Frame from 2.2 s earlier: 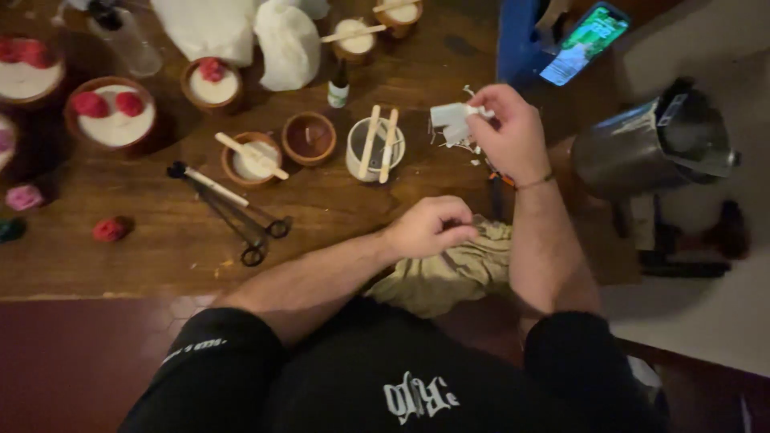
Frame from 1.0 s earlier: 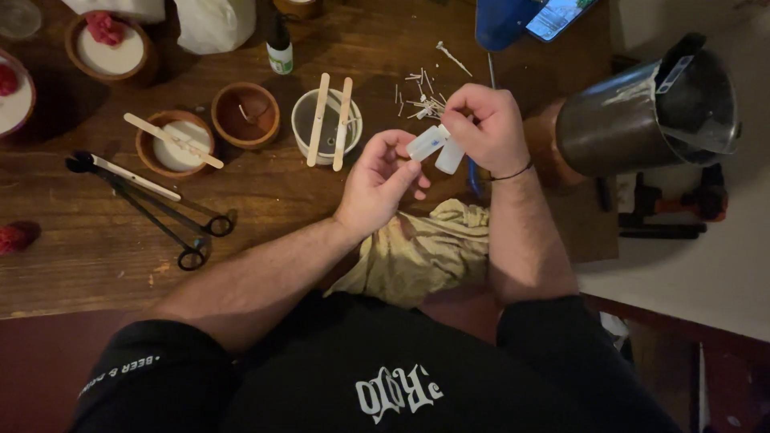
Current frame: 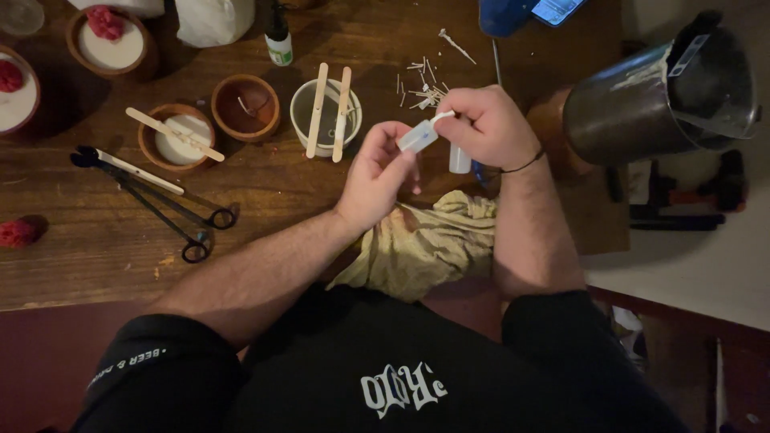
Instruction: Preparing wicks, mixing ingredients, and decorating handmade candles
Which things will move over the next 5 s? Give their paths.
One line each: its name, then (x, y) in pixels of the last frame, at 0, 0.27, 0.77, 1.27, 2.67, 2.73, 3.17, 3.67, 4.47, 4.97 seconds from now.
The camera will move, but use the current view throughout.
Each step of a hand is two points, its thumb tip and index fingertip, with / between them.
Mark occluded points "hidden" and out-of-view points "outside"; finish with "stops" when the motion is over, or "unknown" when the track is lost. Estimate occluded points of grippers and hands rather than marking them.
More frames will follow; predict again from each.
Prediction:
small dropper bottle with blue mark: (420, 136) (419, 141) (418, 142) (420, 145) (399, 316) (396, 316) (374, 316) (399, 309) (429, 183) (440, 182)
small translucent dropper bottle: (460, 156) (456, 160) (468, 159) (468, 160) (483, 195) (483, 197) (483, 199) (487, 201) (512, 196) (473, 194)
white dropper bottle cap: (442, 118) (438, 125) (438, 128) (440, 131) (474, 168) (474, 168) (472, 172) (479, 171) (516, 168) (472, 163)
left hand: (415, 154)/(412, 139) (406, 150)/(416, 142) (396, 143)/(412, 157) (398, 147)/(413, 162) (357, 313)/(405, 310) (355, 316)/(403, 310) (329, 310)/(385, 312) (356, 301)/(400, 302) (416, 182)/(421, 211) (429, 196)/(418, 204)
right hand: (436, 121)/(443, 129) (428, 125)/(432, 131) (429, 149)/(423, 119) (431, 140)/(432, 133) (476, 183)/(451, 167) (476, 184)/(452, 168) (473, 186)/(448, 171) (478, 185)/(458, 170) (504, 174)/(507, 168) (469, 182)/(468, 184)

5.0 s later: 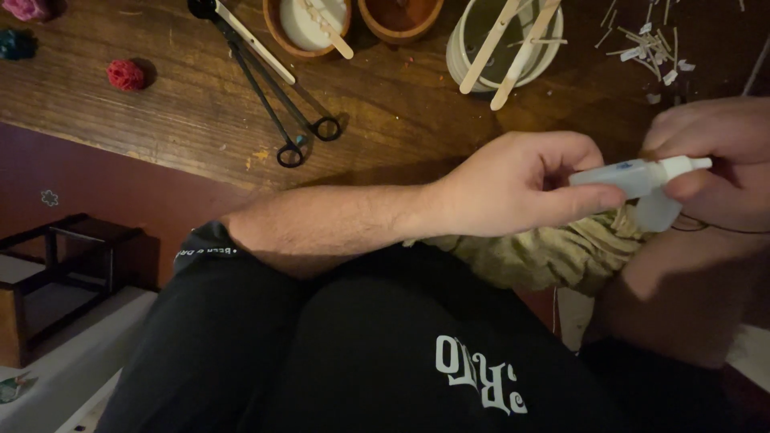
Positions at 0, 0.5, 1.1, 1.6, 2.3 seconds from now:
small dropper bottle with blue mark: (626, 179) (615, 170) (609, 174) (605, 175) (603, 177)
small translucent dropper bottle: (658, 208) (656, 207) (668, 220) (665, 226) (668, 227)
white dropper bottle cap: (683, 166) (666, 162) (656, 164) (645, 164) (650, 167)
left hand: (614, 201)/(584, 201) (608, 192)/(568, 188) (606, 201)/(563, 183) (602, 206)/(561, 177) (594, 207)/(559, 179)
right hand: (672, 194)/(649, 188) (657, 211)/(650, 177) (638, 173)/(639, 190) (638, 172)/(639, 205) (657, 172)/(646, 203)

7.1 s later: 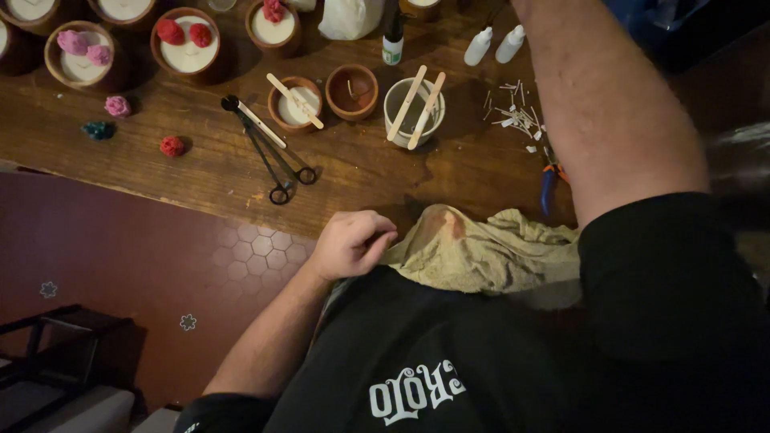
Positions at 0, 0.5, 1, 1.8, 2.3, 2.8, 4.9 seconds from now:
wooden wick-holder stick with hole: hidden hidden (550, 26) (284, 134) (242, 124) (225, 123) (339, 86)
left hand: (395, 234)/(397, 230) (397, 239)/(397, 233) (389, 269)/(395, 256) (265, 103)/(266, 102) (225, 81)/(231, 91) (211, 85)/(216, 90) unknown

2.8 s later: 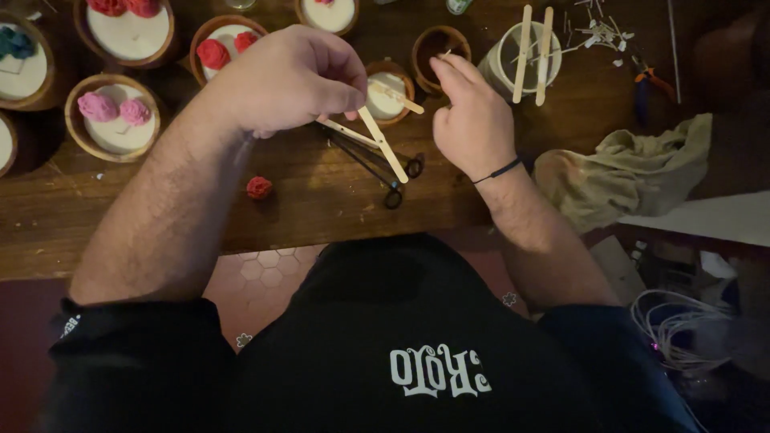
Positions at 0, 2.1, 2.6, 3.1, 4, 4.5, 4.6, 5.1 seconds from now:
wooden wick-holder stick with hole: (383, 143) (456, 56) (454, 58) (461, 52) (451, 55) stops
right hand: (458, 109)/(433, 60) (466, 104)/(463, 94) stops

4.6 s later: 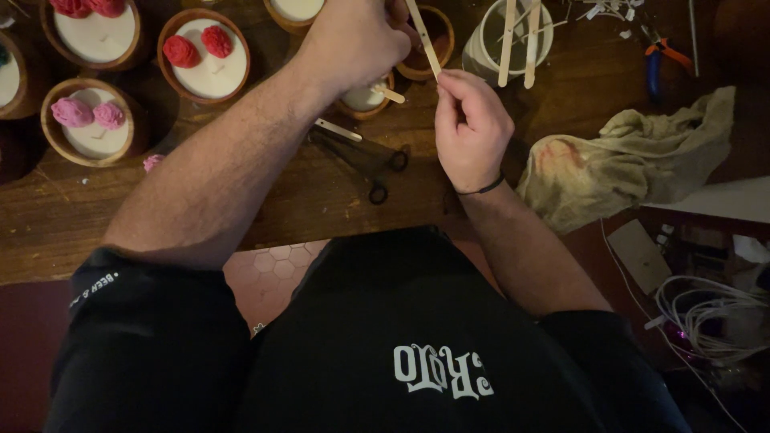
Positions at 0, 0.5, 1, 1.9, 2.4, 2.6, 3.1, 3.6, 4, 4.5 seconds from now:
left hand: (395, 39)/(402, 39) (415, 50)/(417, 40) (421, 48)/(421, 43) (425, 45)/(421, 47) (417, 42)/(422, 46) (413, 45)/(420, 51) (411, 39)/(418, 53) (424, 27)/(399, 25) (418, 34)/(412, 43) (419, 40)/(417, 38)
right hand: (444, 84)/(440, 77) (448, 84)/(444, 77) (451, 82)/(446, 76) (450, 82)/(446, 75) (451, 82)/(444, 75) (445, 82)/(445, 61) (441, 80)/(438, 62) (436, 88)/(433, 63) (439, 89)/(432, 65) (438, 93)/(430, 69)

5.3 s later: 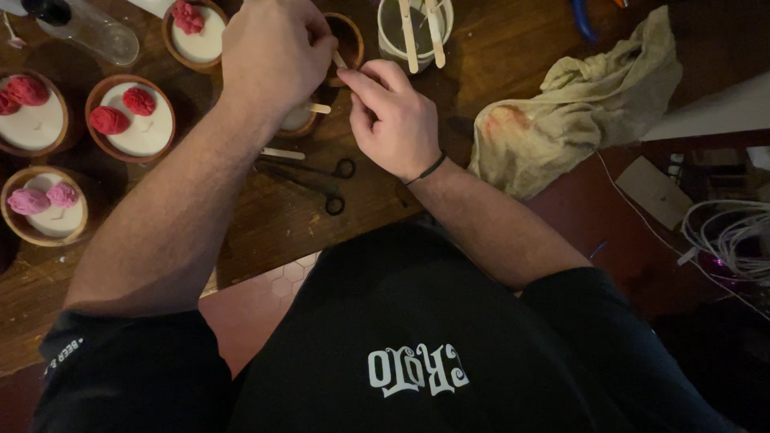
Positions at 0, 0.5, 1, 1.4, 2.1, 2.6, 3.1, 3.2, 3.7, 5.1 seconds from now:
wooden wick-holder stick with hole: (333, 52) (328, 48) (332, 45) (332, 45) (335, 61) (338, 76) (402, 157) (405, 158) (411, 159) (411, 159)
small empty terracotta pot with wick: (336, 47) (336, 47) (336, 47) (336, 47) (338, 69) (340, 88) (400, 163) (403, 163) (410, 163) (410, 163)
left hand: (323, 40)/(325, 41) (318, 31)/(318, 38) (297, 35)/(265, 35) (304, 38)/(287, 20) unknown
right hand: (360, 96)/(340, 72) (362, 101)/(341, 74) (440, 117)/(428, 102) (614, 64)/(606, 48) (593, 69)/(589, 54) (593, 70)/(588, 56) (595, 70)/(590, 56) (593, 70)/(589, 56) (593, 72)/(588, 57) (579, 53)/(566, 52)

